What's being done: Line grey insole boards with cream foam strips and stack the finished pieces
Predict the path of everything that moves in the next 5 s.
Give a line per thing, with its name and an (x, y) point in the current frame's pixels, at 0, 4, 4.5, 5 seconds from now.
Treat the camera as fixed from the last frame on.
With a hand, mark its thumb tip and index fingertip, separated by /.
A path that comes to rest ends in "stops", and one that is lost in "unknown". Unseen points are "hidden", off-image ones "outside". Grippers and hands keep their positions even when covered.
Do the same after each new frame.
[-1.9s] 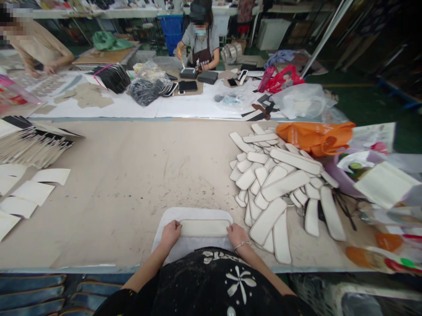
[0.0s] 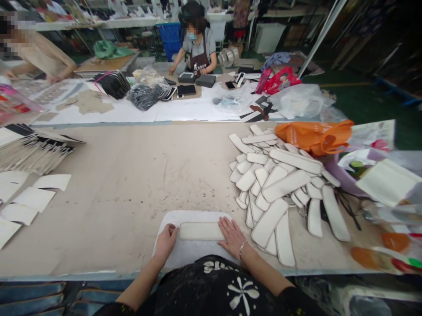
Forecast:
bunch of foam-lined insole boards: (270, 222) (270, 222) (269, 226) (312, 240)

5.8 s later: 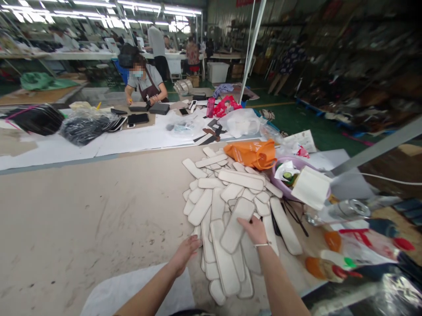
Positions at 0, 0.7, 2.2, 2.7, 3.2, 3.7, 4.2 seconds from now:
bunch of foam-lined insole boards: (237, 225) (224, 259) hidden hidden (170, 300) (145, 312) outside
left hand: (200, 241)/(198, 236) (209, 243)/(202, 237) unknown
right hand: (241, 221)/(242, 218) (237, 248)/(248, 244) unknown

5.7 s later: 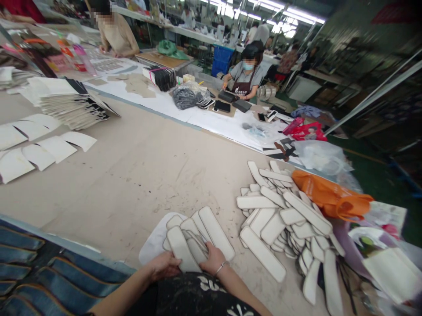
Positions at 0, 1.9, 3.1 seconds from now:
bunch of foam-lined insole boards: (190, 247) (179, 258) (209, 240)
left hand: (183, 263)/(187, 258) (189, 245)/(189, 234) (197, 259)/(200, 246)
right hand: (203, 266)/(204, 252) (198, 248)/(200, 232) (230, 221)/(226, 220)

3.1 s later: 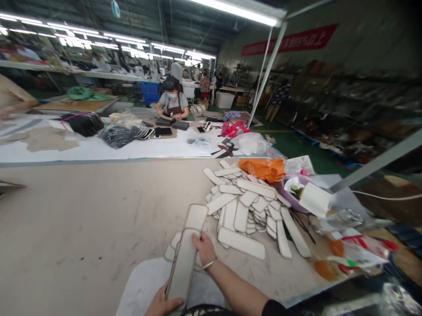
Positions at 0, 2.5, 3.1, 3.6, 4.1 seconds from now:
bunch of foam-lined insole boards: (184, 268) (173, 255) (189, 218) (185, 210) (195, 227)
right hand: (192, 236)/(191, 236) (172, 263)/(175, 247) (201, 228)/(198, 211) (191, 222)/(193, 212) (196, 219)/(196, 212)

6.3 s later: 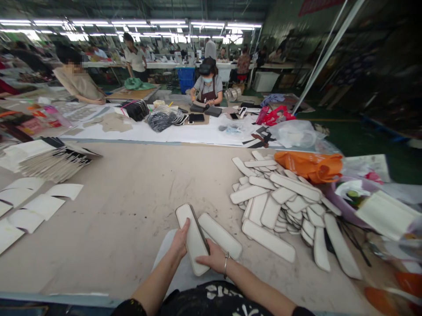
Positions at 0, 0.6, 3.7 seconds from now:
left hand: (191, 219)/(196, 227) (187, 223)/(188, 231) (250, 233)/(250, 234)
right hand: (196, 262)/(199, 241) (218, 248)/(223, 228) (258, 244)/(264, 234)

